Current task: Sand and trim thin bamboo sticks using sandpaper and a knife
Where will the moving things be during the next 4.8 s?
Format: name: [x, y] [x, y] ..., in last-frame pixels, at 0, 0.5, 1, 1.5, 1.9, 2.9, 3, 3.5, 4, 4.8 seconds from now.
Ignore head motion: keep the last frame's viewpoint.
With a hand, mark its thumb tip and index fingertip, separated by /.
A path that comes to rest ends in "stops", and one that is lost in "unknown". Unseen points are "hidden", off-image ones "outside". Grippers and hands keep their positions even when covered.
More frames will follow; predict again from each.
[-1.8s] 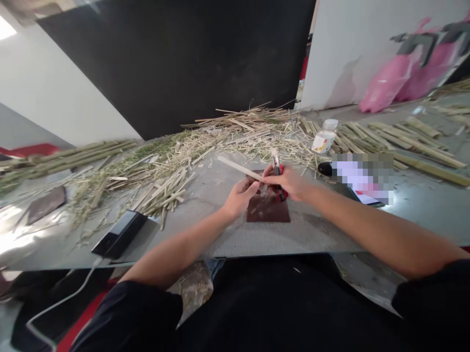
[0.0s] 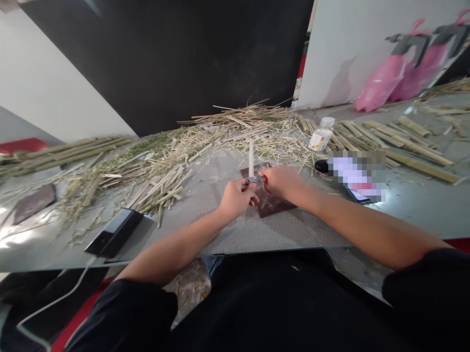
flat pale bamboo strip: [251, 170] [250, 172] [264, 183] [256, 181] [254, 179] [266, 181] [257, 181] [252, 183] [258, 185] [250, 194]
red utility knife: [265, 180] [264, 176] [289, 156] [283, 156] [268, 172] [279, 161] [277, 164] [266, 179] [274, 169] [267, 182]
left hand: [255, 185]/[256, 192] [253, 184]/[254, 192] [266, 197]/[264, 205] [260, 190]/[262, 196] [259, 188]/[260, 194] [267, 197]/[269, 203] [260, 193]/[263, 198] [254, 199]/[255, 193] [264, 190]/[260, 199] [256, 184]/[259, 193]
right hand: [263, 180]/[263, 181] [263, 177]/[262, 178] [285, 159]/[291, 159] [281, 158]/[283, 156] [263, 173]/[271, 178] [273, 158]/[278, 166] [277, 152]/[282, 163] [262, 180]/[267, 184] [259, 173]/[269, 177] [263, 185]/[269, 188]

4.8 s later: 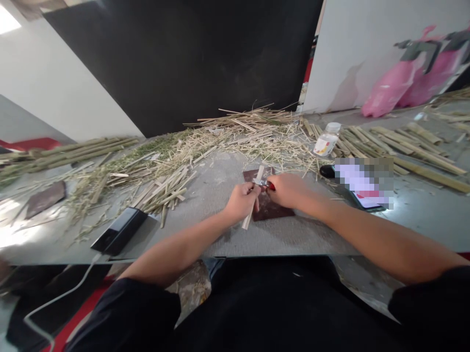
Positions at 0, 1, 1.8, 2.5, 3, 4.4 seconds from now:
flat pale bamboo strip: [253, 198] [253, 200] [252, 204] [254, 202] [252, 198] [242, 174]
red utility knife: [271, 186] [284, 169] [269, 178] [269, 188] [266, 181] [279, 181]
left hand: [260, 187]/[262, 197] [258, 189]/[264, 196] [260, 193]/[264, 202] [259, 190]/[259, 204] [256, 188]/[261, 197] [261, 182]/[260, 187]
right hand: [267, 189]/[273, 191] [278, 172]/[285, 176] [269, 178]/[272, 181] [266, 190]/[270, 194] [265, 185]/[267, 188] [262, 182]/[270, 189]

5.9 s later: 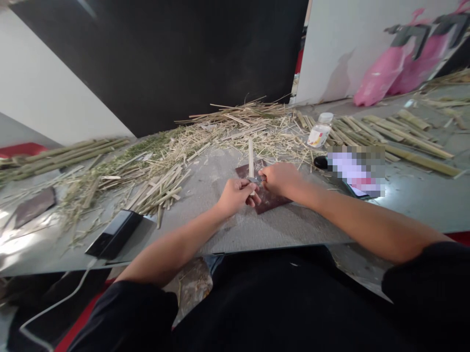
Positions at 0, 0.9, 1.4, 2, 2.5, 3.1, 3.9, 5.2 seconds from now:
flat pale bamboo strip: [251, 169] [253, 176] [254, 176] [257, 176] [255, 178] [265, 180] [256, 180] [262, 186]
red utility knife: [262, 179] [265, 184] [265, 182] [271, 177] [266, 183] [281, 156] [272, 170] [284, 152]
left hand: [255, 185]/[257, 192] [257, 189]/[259, 194] [257, 188]/[260, 195] [262, 189]/[263, 196] [262, 190]/[262, 198] [268, 198]/[267, 206] [261, 184]/[263, 194] [265, 192]/[267, 202]
right hand: [264, 181]/[265, 183] [267, 187]/[270, 190] [264, 185]/[266, 189] [268, 181]/[274, 184] [266, 186]/[269, 189] [278, 158]/[282, 163] [264, 171]/[274, 177] [279, 154]/[283, 160]

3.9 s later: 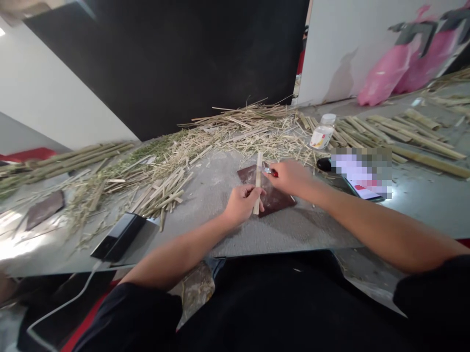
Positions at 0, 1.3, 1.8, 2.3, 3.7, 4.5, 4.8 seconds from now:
flat pale bamboo strip: [258, 183] [264, 189] [259, 200] [255, 197] [254, 198] [257, 196] [259, 189]
red utility knife: [274, 173] [287, 154] [280, 171] [267, 185] [266, 179] [294, 161] [340, 221]
right hand: [266, 174]/[276, 180] [281, 157]/[286, 162] [262, 166]/[272, 177] [266, 189]/[271, 192] [267, 183]/[268, 186] [282, 167]/[296, 171] [322, 231]/[322, 212]

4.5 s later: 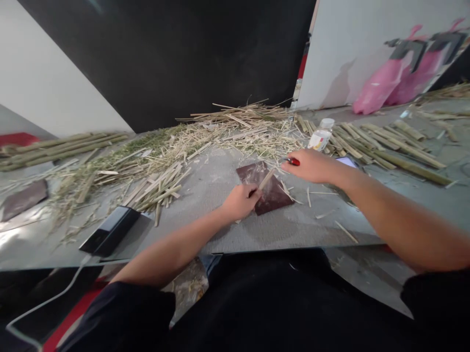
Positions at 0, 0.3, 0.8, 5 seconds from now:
flat pale bamboo strip: [256, 194] [258, 187] [248, 190] [240, 168]
red utility knife: [294, 161] [334, 221] [286, 184] [261, 156]
left hand: [260, 192]/[261, 203] [260, 189]/[258, 198] [257, 192]/[254, 199] [244, 166]/[248, 170]
right hand: [282, 166]/[295, 171] [318, 230]/[317, 212] [276, 186]/[286, 185] unknown

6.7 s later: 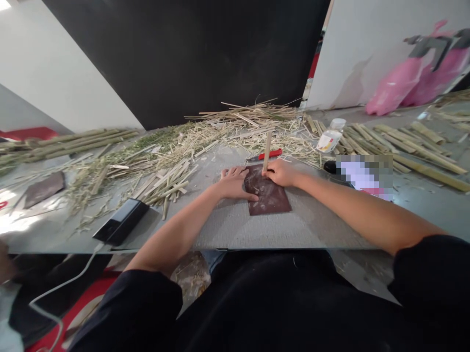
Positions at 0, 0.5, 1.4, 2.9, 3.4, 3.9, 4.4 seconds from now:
flat pale bamboo strip: [267, 155] [261, 162] [258, 163] [265, 166] [256, 167] [259, 171] [261, 175]
left hand: [257, 201]/[251, 170] [258, 201]/[251, 170] [259, 202]/[251, 170] [257, 196]/[247, 164] [245, 170]/[243, 175] [253, 178]/[253, 181] [257, 199]/[249, 170]
right hand: [259, 178]/[260, 182] [259, 180]/[260, 185] [261, 179]/[262, 183] [274, 171]/[271, 173] [272, 165]/[273, 168] [268, 176]/[259, 176] [269, 178]/[266, 183]

